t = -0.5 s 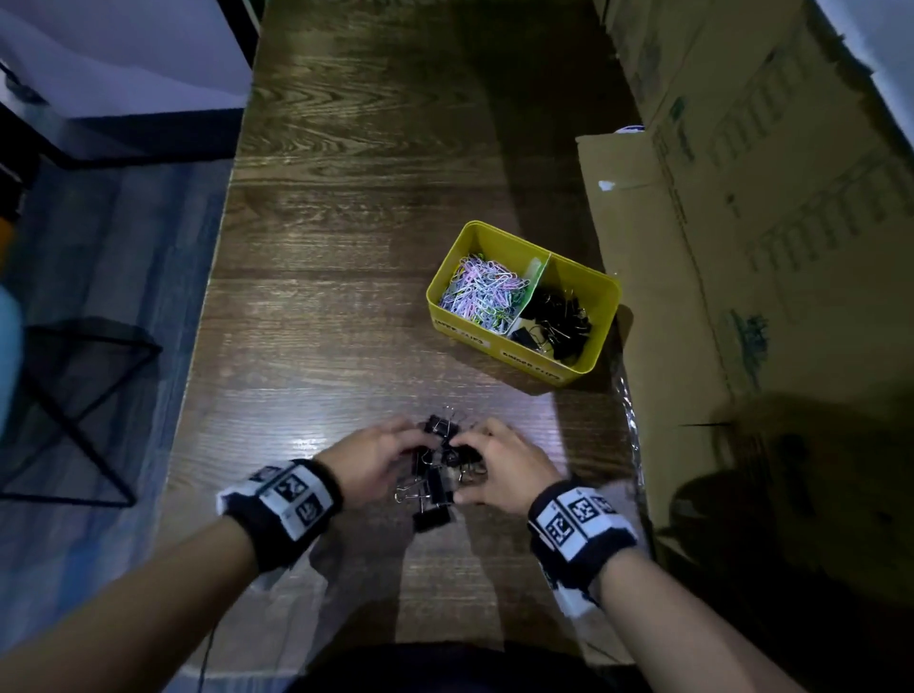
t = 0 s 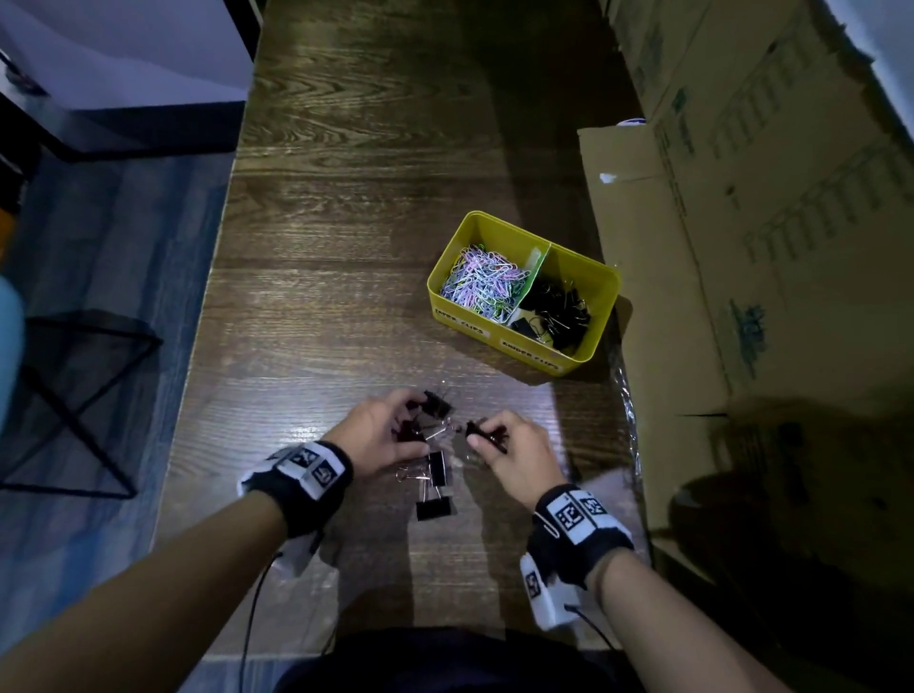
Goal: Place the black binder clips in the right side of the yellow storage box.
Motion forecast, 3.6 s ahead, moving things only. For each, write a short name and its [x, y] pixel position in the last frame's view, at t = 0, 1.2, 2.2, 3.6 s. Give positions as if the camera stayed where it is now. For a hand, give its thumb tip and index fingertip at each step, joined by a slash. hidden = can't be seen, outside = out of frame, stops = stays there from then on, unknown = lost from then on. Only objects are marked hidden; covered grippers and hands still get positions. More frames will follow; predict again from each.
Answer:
black binder clip: [436, 406] [462, 393] [477, 385] hidden
black binder clip: [437, 467] [427, 434] hidden hidden
left hand: [427, 454]/[428, 406] [443, 436]/[435, 416] [449, 499]/[447, 457] [593, 231]/[576, 254]
right hand: [469, 438]/[478, 433] [456, 405]/[468, 374] [471, 406]/[455, 379] [606, 244]/[584, 253]

